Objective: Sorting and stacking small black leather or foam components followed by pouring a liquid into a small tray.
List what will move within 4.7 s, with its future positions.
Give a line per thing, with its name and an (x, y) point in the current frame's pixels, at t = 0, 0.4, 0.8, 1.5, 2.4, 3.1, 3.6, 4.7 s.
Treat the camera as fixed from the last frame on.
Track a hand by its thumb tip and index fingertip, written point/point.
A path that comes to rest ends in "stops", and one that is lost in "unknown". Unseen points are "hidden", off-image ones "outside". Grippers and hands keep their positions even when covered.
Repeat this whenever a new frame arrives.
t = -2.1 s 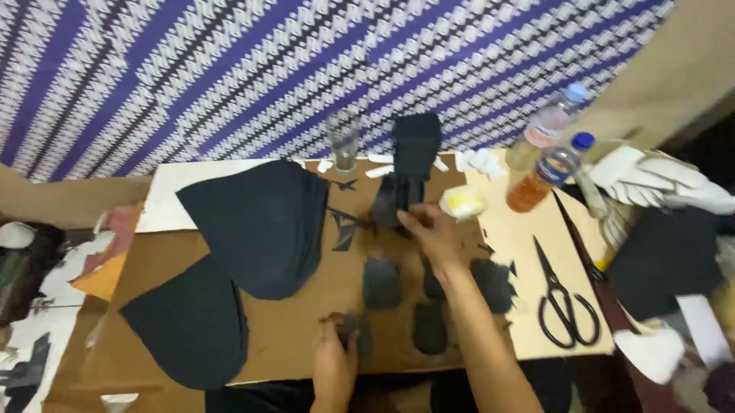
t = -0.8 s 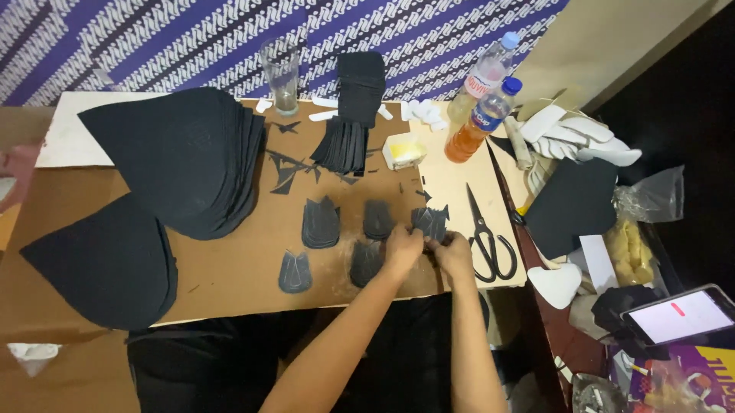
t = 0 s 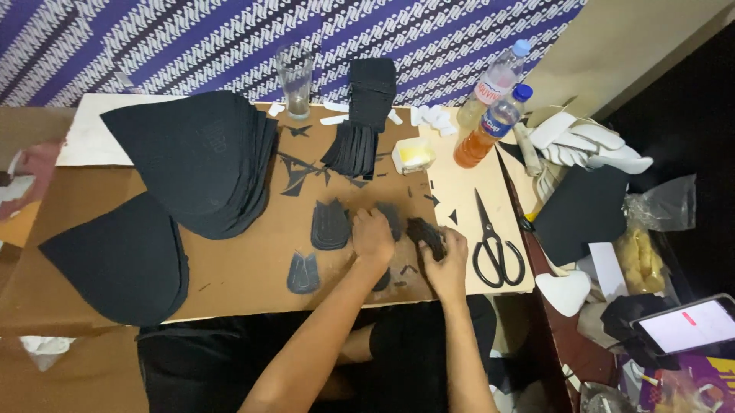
thick stack of black notched pieces: (426, 236) (436, 221) (420, 223) (420, 236) (407, 232) (424, 223) (416, 227) (416, 223)
stack of black notched pieces: (331, 225) (331, 225) (331, 225) (331, 225) (331, 225) (331, 225) (331, 225) (326, 241)
stack of black notched pieces: (389, 219) (392, 219) (406, 221) hidden hidden hidden hidden hidden
left hand: (385, 231)/(373, 218) (385, 233)/(372, 216) (418, 233)/(409, 220) (412, 242)/(410, 216) (316, 279)/(289, 266) (409, 217)/(412, 215) (424, 204)/(406, 191) (335, 249)/(323, 232)
right hand: (424, 242)/(436, 230) (438, 230)/(448, 226) (420, 236)/(421, 230) (418, 249)/(420, 226) (407, 239)/(414, 235) (414, 230)/(417, 221) (411, 241)/(419, 216) (340, 259)/(345, 233)

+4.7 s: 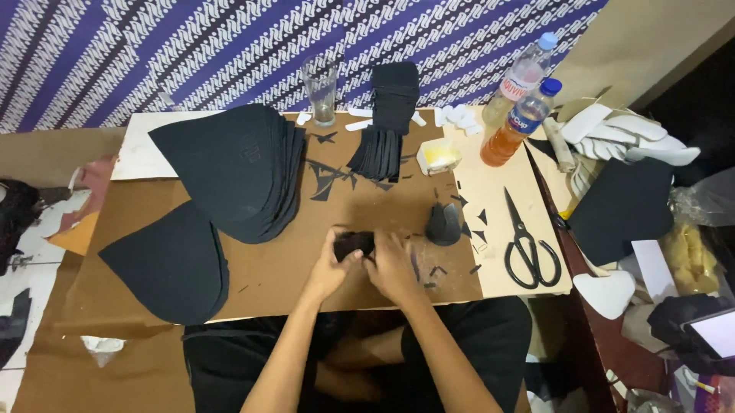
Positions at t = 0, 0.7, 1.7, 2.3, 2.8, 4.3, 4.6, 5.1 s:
stack of black notched pieces: (354, 244) (345, 257) (346, 248) (344, 243) (321, 252) (322, 248) (341, 239) (366, 229)
left hand: (363, 252)/(351, 235) (333, 255)/(351, 247) (320, 250)/(337, 240) (334, 253)/(342, 245) (318, 259)/(328, 242) (323, 254)/(330, 241) (332, 254)/(335, 243) (322, 239)/(325, 247)
right hand: (368, 262)/(372, 237) (349, 273)/(371, 239) (377, 242)/(377, 246) (350, 257)/(362, 249) (373, 225)/(389, 220) (380, 227)/(390, 225) (350, 236)/(370, 225) (375, 223)/(394, 221)

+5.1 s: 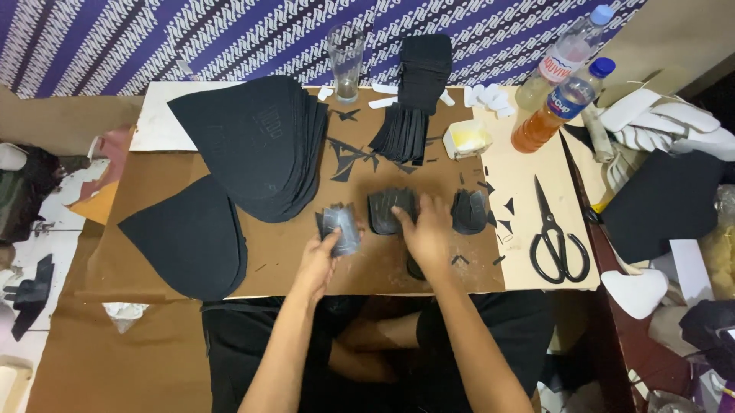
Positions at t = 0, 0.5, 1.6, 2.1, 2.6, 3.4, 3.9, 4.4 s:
stack of black notched pieces: (413, 267) (413, 267) (417, 249) (402, 260) (406, 259) (397, 260) (404, 262) (421, 258)
left hand: (342, 221)/(345, 229) (372, 203)/(365, 205) (430, 249)/(417, 242) (391, 261)/(405, 254) (375, 245)/(392, 241) (378, 278)/(390, 255) (391, 272)/(404, 259) (381, 250)/(382, 237)
right hand: (398, 207)/(417, 205) (395, 213)/(421, 197) (408, 259)/(409, 256) (418, 263)/(424, 273) (434, 262)/(427, 256) (419, 260)/(417, 265) (412, 261)/(429, 253) (434, 256)/(454, 251)

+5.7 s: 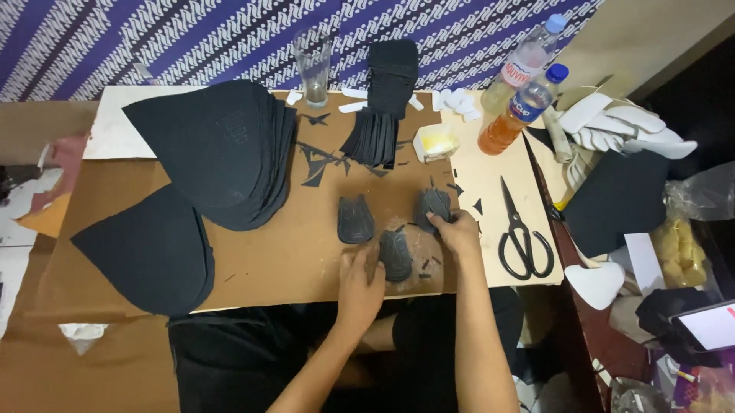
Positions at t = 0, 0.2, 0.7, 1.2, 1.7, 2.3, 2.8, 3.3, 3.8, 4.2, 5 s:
thick stack of black notched pieces: (433, 209) (422, 214) (362, 265) (367, 274) (368, 274) (362, 275) (363, 278) (367, 278) stops
left hand: (377, 262)/(367, 250) (406, 260)/(368, 235) (373, 266)/(381, 243) (377, 270)/(387, 254) (374, 262)/(383, 245) (372, 264)/(384, 251) (378, 275)/(386, 255) (381, 278)/(382, 266) (380, 271)/(381, 255) (380, 270)/(385, 243) (371, 264)/(379, 251)
right hand: (427, 214)/(446, 214) (415, 226)/(437, 222) (374, 296)/(379, 273) (399, 289)/(398, 284) (396, 289)/(396, 283) (385, 298)/(390, 282) (387, 304)/(389, 285) (389, 307)/(392, 287) (398, 303)/(398, 285) (384, 306)/(392, 290) (398, 300)/(398, 295)

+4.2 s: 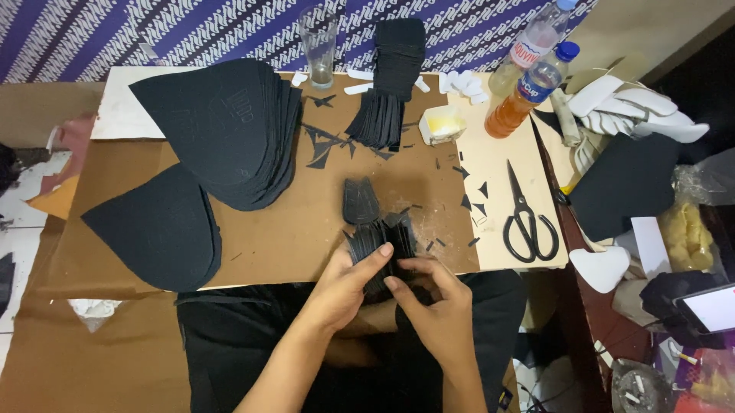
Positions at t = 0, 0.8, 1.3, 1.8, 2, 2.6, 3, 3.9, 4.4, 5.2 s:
left hand: (388, 245)/(392, 220) (378, 239)/(386, 229) (384, 239)/(394, 228) (381, 240)/(399, 234) (382, 241)/(398, 232) (378, 241)/(391, 236) (378, 240)/(389, 233) (378, 240)/(395, 229) (376, 242)/(390, 233) (370, 245)/(383, 232)
right hand: (391, 281)/(399, 266) (405, 276)/(404, 272) (402, 275)/(395, 263) (406, 274)/(398, 269) (400, 278)/(394, 266) (399, 281)/(399, 265) (400, 279)/(398, 262) (390, 287)/(395, 267) (399, 284)/(396, 270) (403, 286)/(400, 272)

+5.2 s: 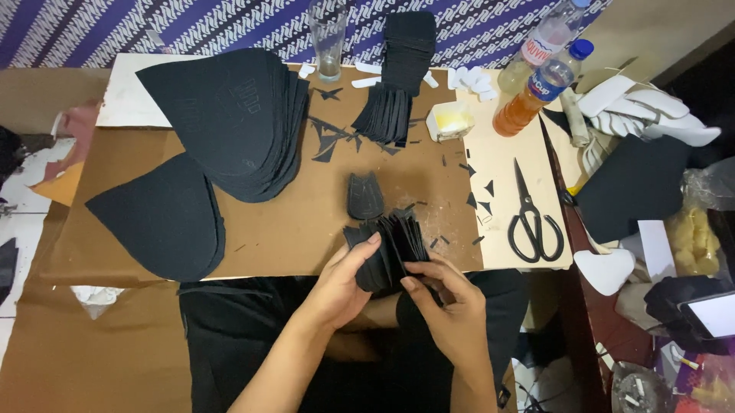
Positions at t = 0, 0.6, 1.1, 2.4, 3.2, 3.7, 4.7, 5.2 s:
left hand: (375, 240)/(388, 227) (380, 233)/(393, 228) (381, 231)/(397, 227) (378, 233)/(387, 232) (376, 229)/(395, 228) (378, 230)/(383, 234) (376, 223)/(401, 235) (412, 244)/(391, 242)
right hand: (407, 282)/(405, 268) (405, 279)/(397, 266) (401, 281)/(396, 269) (400, 282)/(400, 272) (391, 286)/(388, 273) (398, 283)/(390, 273) (393, 281)/(388, 273) (404, 283)/(413, 246)

